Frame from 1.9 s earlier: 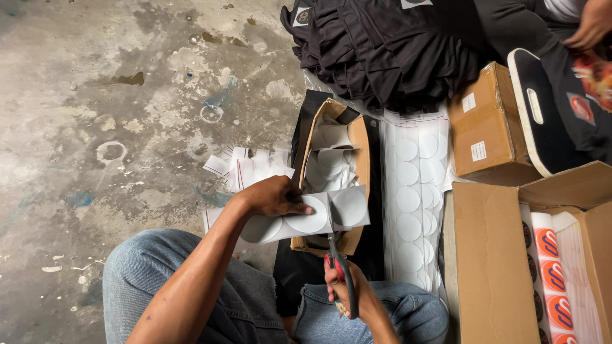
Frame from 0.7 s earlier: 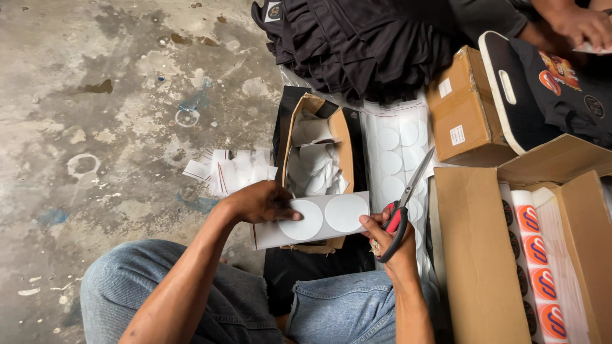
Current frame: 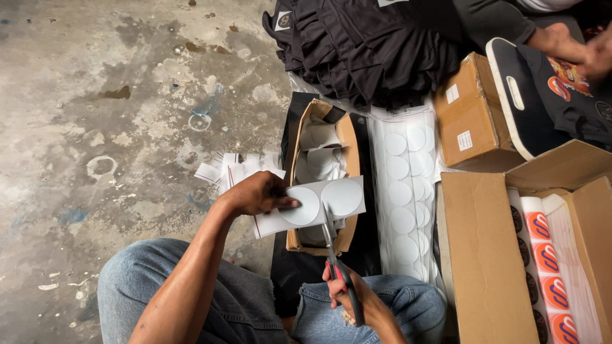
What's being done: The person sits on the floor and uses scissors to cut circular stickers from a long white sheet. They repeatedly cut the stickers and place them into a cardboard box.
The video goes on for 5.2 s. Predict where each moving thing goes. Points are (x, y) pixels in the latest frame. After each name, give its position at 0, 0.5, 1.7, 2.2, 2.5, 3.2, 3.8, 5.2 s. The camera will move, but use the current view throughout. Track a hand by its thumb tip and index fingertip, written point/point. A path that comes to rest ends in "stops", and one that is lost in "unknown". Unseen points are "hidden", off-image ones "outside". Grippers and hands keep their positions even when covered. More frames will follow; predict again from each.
red and black scissors: (335, 264) (334, 262) (333, 258) (352, 240) (388, 214) (326, 267) (326, 258) (366, 241)
short white strip of round stickers: (310, 205) (308, 205) (288, 218) (291, 224) (323, 213) (331, 187) (313, 191) hidden
left hand: (298, 206)/(274, 203) (298, 206)/(280, 207) (300, 218)/(285, 218) (301, 224)/(288, 222) (303, 207)/(302, 200) (310, 187)/(302, 198) (315, 191)/(303, 202) (300, 219)/(302, 191)
right hand: (328, 281)/(325, 283) (329, 284)/(326, 281) (330, 290)/(329, 281) (326, 258)/(335, 256) (349, 223)/(367, 225) (321, 295)/(311, 282) (302, 267)/(320, 283) (356, 242)/(365, 253)

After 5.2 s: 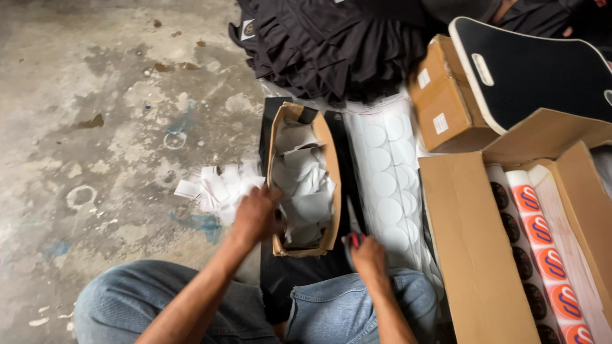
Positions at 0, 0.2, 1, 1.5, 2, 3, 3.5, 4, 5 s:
red and black scissors: (353, 236) (340, 246) (344, 252) stops
long white strip of round stickers: (384, 185) (384, 185) (384, 185) (384, 185) (384, 185) (384, 185) (384, 185) (378, 180) (343, 253)
single round sticker on white backing square: hidden hidden hidden hidden hidden (326, 170) (300, 137) stops
left hand: (282, 222)/(281, 195) (288, 241)/(285, 230) (292, 130)/(294, 114) (292, 143)/(292, 123) (302, 143)/(307, 141) (337, 187)/(322, 157) (296, 136)/(288, 106) (295, 195)/(286, 155) (326, 260)/(321, 243)
right hand: (344, 238)/(355, 248) (336, 251)/(353, 246) (322, 202)/(322, 196) (320, 146)/(331, 145) (361, 215)/(365, 207) (356, 231)/(359, 224) (374, 225)/(404, 219) (385, 213)/(397, 212) (340, 261)/(385, 225)

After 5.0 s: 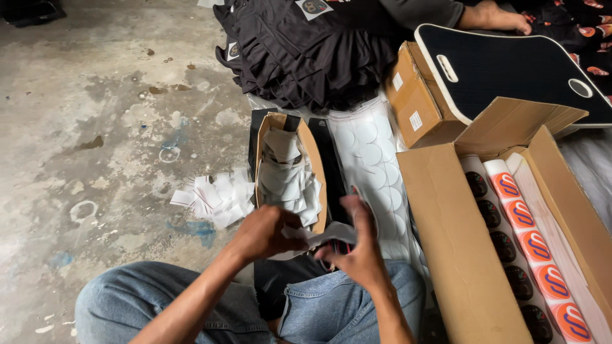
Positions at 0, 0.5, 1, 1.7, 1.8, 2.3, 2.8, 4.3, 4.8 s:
red and black scissors: (330, 260) (330, 260) (330, 260) (330, 260) (330, 260) (330, 260) (330, 260) (330, 260) (334, 239)
long white strip of round stickers: (320, 239) (341, 165) (320, 192) (217, 262) (216, 269) (222, 272) (233, 269) (216, 281) (199, 266)
left hand: (304, 246)/(300, 232) (336, 201)/(334, 185) (124, 315)/(128, 304) (235, 232)/(223, 206) (266, 230)/(259, 222) (273, 234)/(269, 238) (241, 272)/(237, 273) (279, 213)/(274, 215) (247, 212)/(243, 219)
right hand: (316, 246)/(359, 212) (351, 126)/(363, 125) (519, 52)/(505, 61) (314, 188)/(315, 188) (320, 186)/(322, 184) (330, 192)/(334, 193) (353, 181)/(357, 181) (362, 187)/(356, 180) (336, 247)/(340, 252)

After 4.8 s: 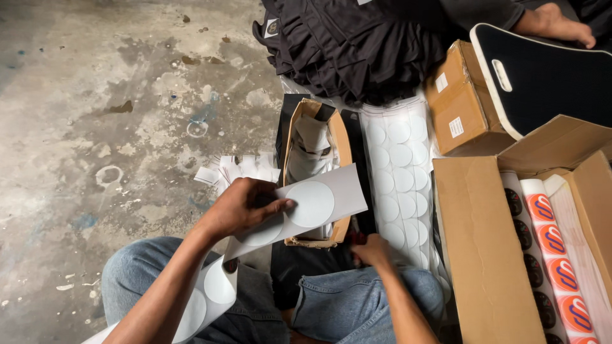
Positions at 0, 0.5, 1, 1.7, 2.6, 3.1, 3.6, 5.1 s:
red and black scissors: (356, 239) (338, 262) (332, 252) (297, 233) (361, 173) (359, 263) (336, 249) (331, 238)
long white strip of round stickers: (232, 256) (213, 249) (208, 250) (191, 253) (236, 246) (244, 224) (247, 231) (225, 254)
left hand: (287, 206)/(280, 213) (263, 195)/(242, 207) (254, 199)/(242, 211) (229, 203)/(214, 215) (282, 209)/(277, 213) (290, 185)/(268, 191) (299, 192)/(277, 196) (304, 201)/(279, 202)
right hand: (357, 247)/(360, 253) (352, 279)/(328, 279) (322, 277)/(329, 280) (288, 256)/(307, 259) (324, 192)/(345, 187) (360, 288)/(349, 280) (343, 288)/(328, 272) (330, 266)/(332, 264)

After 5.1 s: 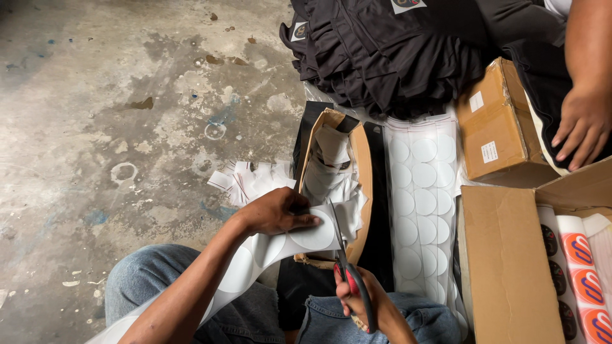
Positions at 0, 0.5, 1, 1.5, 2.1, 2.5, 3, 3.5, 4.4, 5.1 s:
red and black scissors: (345, 264) (375, 222) (417, 215) (414, 216) (358, 286) (356, 275) (357, 282) (351, 276) (406, 220) (438, 218)
long white strip of round stickers: (232, 271) (236, 277) (247, 270) (249, 269) (250, 255) (250, 257) (249, 256) (247, 262) (252, 273) (290, 261)
left hand: (320, 222)/(293, 220) (328, 236)/(316, 228) (311, 238)/(292, 238) (309, 238)/(296, 238) (309, 209)/(304, 208) (311, 212)/(303, 213) (310, 214)/(299, 216) (317, 223)/(306, 225) (321, 254)/(315, 227) (311, 252)/(284, 251)
right hand: (340, 292)/(343, 290) (335, 238)/(356, 237) (374, 229)/(395, 230) (374, 233)/(394, 232) (358, 325)/(347, 310) (357, 319)/(347, 302) (344, 302)/(353, 308) (338, 298)/(347, 303) (363, 241)/(383, 235) (393, 237)/(417, 236)

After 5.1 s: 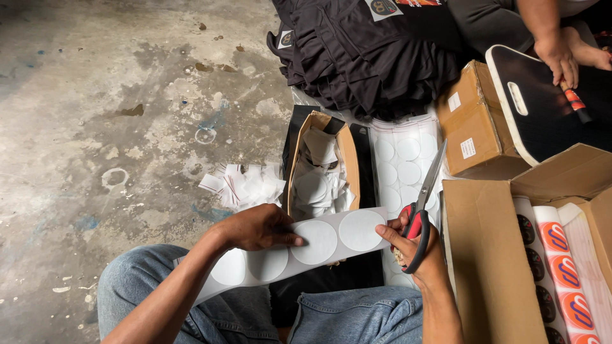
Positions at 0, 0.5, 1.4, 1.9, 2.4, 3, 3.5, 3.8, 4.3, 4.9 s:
red and black scissors: (420, 208) (414, 211) (344, 272) (343, 274) (341, 270) (339, 262) (386, 215) (440, 205) (438, 206) (451, 208)
long white strip of round stickers: (282, 254) (282, 252) (274, 237) (271, 234) (268, 238) (253, 236) (275, 245) (314, 235) (315, 236) (332, 225)
left hand: (302, 244)/(276, 245) (297, 244)/(285, 247) (301, 224)/(278, 225) (297, 222)/(273, 223) (299, 228)/(282, 231) (299, 225)/(285, 228) (310, 243)/(298, 242) (288, 245)/(271, 241) (287, 245)/(278, 247) (274, 231)/(270, 225)
right hand: (379, 228)/(402, 226) (375, 232)/(397, 228) (347, 305)/(335, 299) (331, 298)/(336, 304) (335, 299)/(340, 303) (324, 273)/(338, 292) (349, 233)/(367, 228) (393, 218)/(418, 222) (392, 221)/(417, 222) (404, 216)/(428, 220)

